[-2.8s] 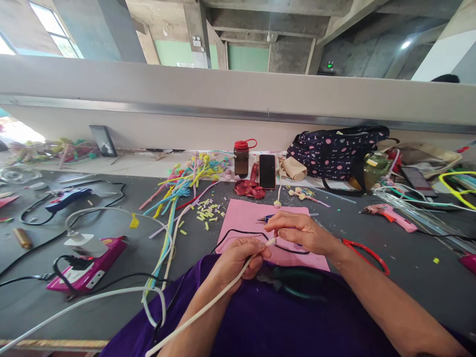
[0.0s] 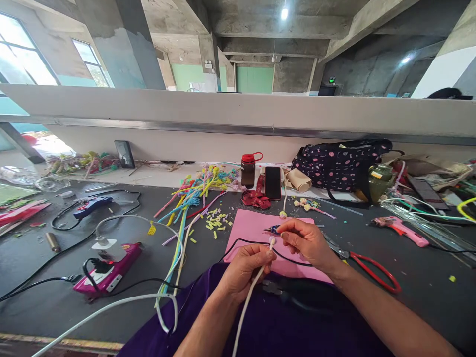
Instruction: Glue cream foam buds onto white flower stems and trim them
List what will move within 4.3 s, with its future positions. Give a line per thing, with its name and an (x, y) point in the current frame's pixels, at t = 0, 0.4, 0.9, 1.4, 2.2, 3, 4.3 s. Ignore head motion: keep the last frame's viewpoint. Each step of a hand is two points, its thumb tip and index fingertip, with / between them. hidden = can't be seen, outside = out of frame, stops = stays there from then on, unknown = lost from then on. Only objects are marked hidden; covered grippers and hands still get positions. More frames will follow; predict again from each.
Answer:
white flower stem with bud: (248, 298) (247, 302) (246, 302) (247, 300) (247, 301) (247, 299) (249, 289)
left hand: (274, 252)/(272, 260) (277, 255)/(275, 263) (275, 254)/(277, 262) (277, 255)/(277, 264) (276, 256)/(277, 264) (275, 254)/(276, 263) (251, 241)/(256, 241)
right hand: (281, 235)/(278, 234) (279, 238)/(279, 242) (284, 231)/(279, 235) (281, 242)/(274, 239) (280, 242)/(276, 243) (282, 238)/(275, 239) (267, 251)/(262, 250)

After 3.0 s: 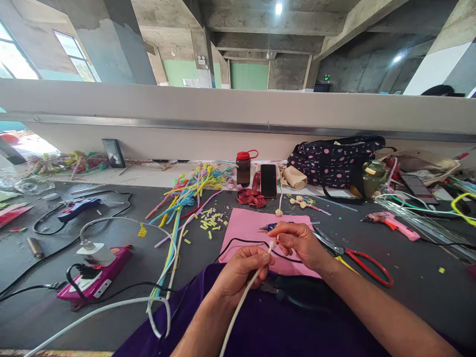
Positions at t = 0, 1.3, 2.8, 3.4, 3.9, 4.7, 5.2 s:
white flower stem with bud: (241, 301) (244, 291) (248, 310) (242, 295) (223, 269) (221, 263) (232, 286)
left hand: (270, 254)/(272, 263) (245, 242)/(250, 241) (255, 246)/(262, 252) (249, 246)/(254, 253) (231, 227)/(236, 235) (228, 229)/(232, 235) (237, 233)/(243, 240)
right hand: (277, 238)/(270, 238) (262, 251)/(258, 250) (269, 252)/(270, 256) (248, 230)/(242, 233) (210, 213)/(204, 215) (210, 210)/(211, 213) (240, 245)/(243, 248)

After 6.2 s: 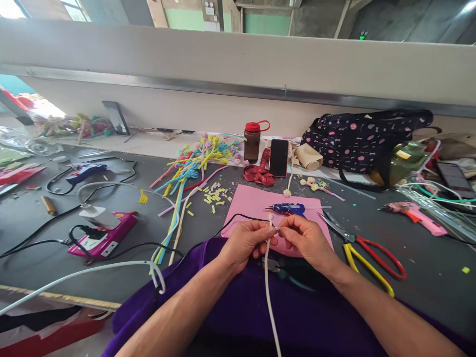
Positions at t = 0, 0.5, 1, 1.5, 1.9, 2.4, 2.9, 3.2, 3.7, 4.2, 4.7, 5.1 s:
white flower stem with bud: (267, 287) (265, 292) (263, 293) (262, 293) (262, 295) (261, 294) (260, 294) (261, 294) (261, 291) (262, 293) (261, 287) (261, 288)
small lilac foam piece: (277, 229) (274, 233) (277, 234) (275, 232) (279, 238) (278, 236) (276, 235) (277, 235) (275, 230) (276, 233) (265, 218) (274, 230)
left hand: (277, 227)/(277, 236) (277, 234)/(272, 243) (279, 239)/(273, 245) (277, 235)/(271, 243) (281, 242)/(274, 248) (280, 240)/(273, 246) (279, 239)/(271, 245) (278, 239)/(272, 246) (278, 235)/(272, 244) (280, 241)/(274, 248) (272, 230)/(268, 237) (279, 236)/(274, 245)
right hand: (281, 229)/(280, 234) (277, 236)/(279, 241) (278, 240)/(279, 243) (278, 233)/(279, 240) (281, 240)/(279, 244) (280, 233)/(279, 242) (278, 236)/(280, 246) (280, 235)/(279, 243) (278, 232)/(281, 240) (278, 234)/(277, 241) (296, 217)/(298, 226) (280, 231)/(277, 232)

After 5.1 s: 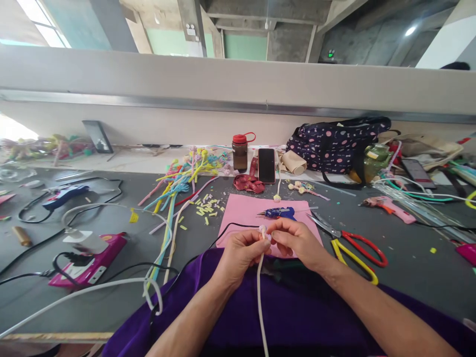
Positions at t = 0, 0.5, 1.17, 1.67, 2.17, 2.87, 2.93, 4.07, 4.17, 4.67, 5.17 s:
white flower stem with bud: (259, 292) (260, 292) (258, 284) (251, 283) (247, 282) (234, 247) (237, 248) (245, 248) (247, 250) (223, 223) (224, 224)
yellow-handled scissors: (337, 245) (337, 245) (337, 245) hidden hidden (231, 269) (232, 269) (253, 267) (258, 263) (252, 268) (255, 266)
small lilac foam piece: (267, 234) (268, 235) (256, 223) (237, 220) (227, 220) hidden hidden hidden hidden hidden hidden
left hand: (271, 239)/(268, 248) (272, 240)/(270, 249) (264, 234)/(259, 240) (250, 229)/(246, 234) (239, 228)/(234, 233) (225, 226)/(221, 232) (227, 226)/(223, 232) (233, 227)/(232, 232) stops
right hand: (272, 235)/(270, 236) (271, 235)/(273, 243) (349, 248)/(346, 236) unknown

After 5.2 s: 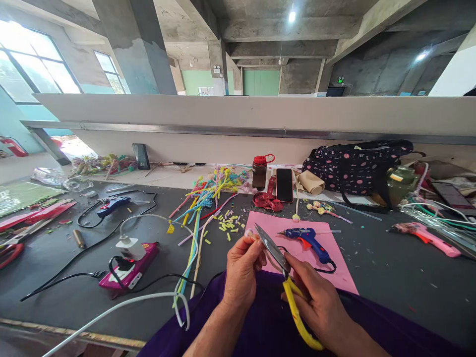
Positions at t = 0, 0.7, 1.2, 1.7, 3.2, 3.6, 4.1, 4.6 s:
white flower stem with bud: (254, 238) (253, 236) (279, 277) (262, 297) (270, 305) stops
yellow-handled scissors: (288, 281) (287, 283) (306, 267) (361, 266) (370, 276) stops
blue hot glue gun with orange trigger: (306, 237) (306, 237) (306, 237) (306, 237) (317, 225) (321, 221) (335, 230) (331, 246)
left hand: (263, 241)/(260, 247) (262, 241)/(260, 249) (266, 241)/(266, 251) (275, 254)/(270, 267) (280, 256)/(278, 265) (279, 253)/(275, 262) (281, 253)/(277, 262) (278, 249)/(274, 259)
right hand: (290, 293)/(285, 257) (290, 295)/(285, 259) (306, 273)/(304, 245) (370, 268)/(365, 255) (324, 236)/(321, 237) (326, 236)/(323, 240) (336, 260)/(328, 245) (334, 274)/(323, 260)

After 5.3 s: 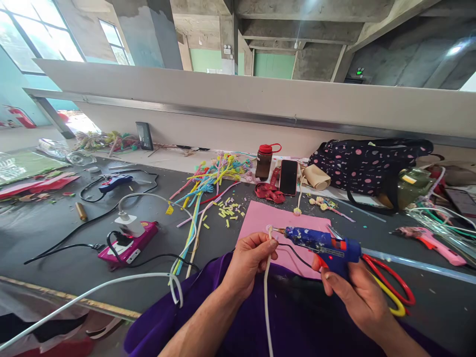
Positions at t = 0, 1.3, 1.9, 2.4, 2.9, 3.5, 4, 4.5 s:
white flower stem with bud: (266, 293) (266, 291) (264, 291) (261, 296) (269, 307) (253, 304) (249, 307) (249, 312)
blue hot glue gun with orange trigger: (329, 247) (325, 249) (319, 228) (297, 229) stops
small lilac foam piece: hidden hidden (270, 234) (281, 245) (299, 265) (309, 252) (306, 263) (305, 270)
left hand: (277, 240)/(274, 249) (276, 240)/(274, 249) (273, 237)/(268, 248) (282, 248)/(276, 261) (299, 268)/(294, 276) (298, 268)/(299, 280) (297, 274)/(302, 287) (299, 277)/(301, 290)
right hand: (328, 275)/(319, 266) (326, 275)/(319, 262) (323, 235)/(321, 243) (309, 237)/(310, 226) (306, 270)/(300, 266) (317, 252)/(312, 256) (312, 263)/(310, 267) (312, 267)/(309, 271)

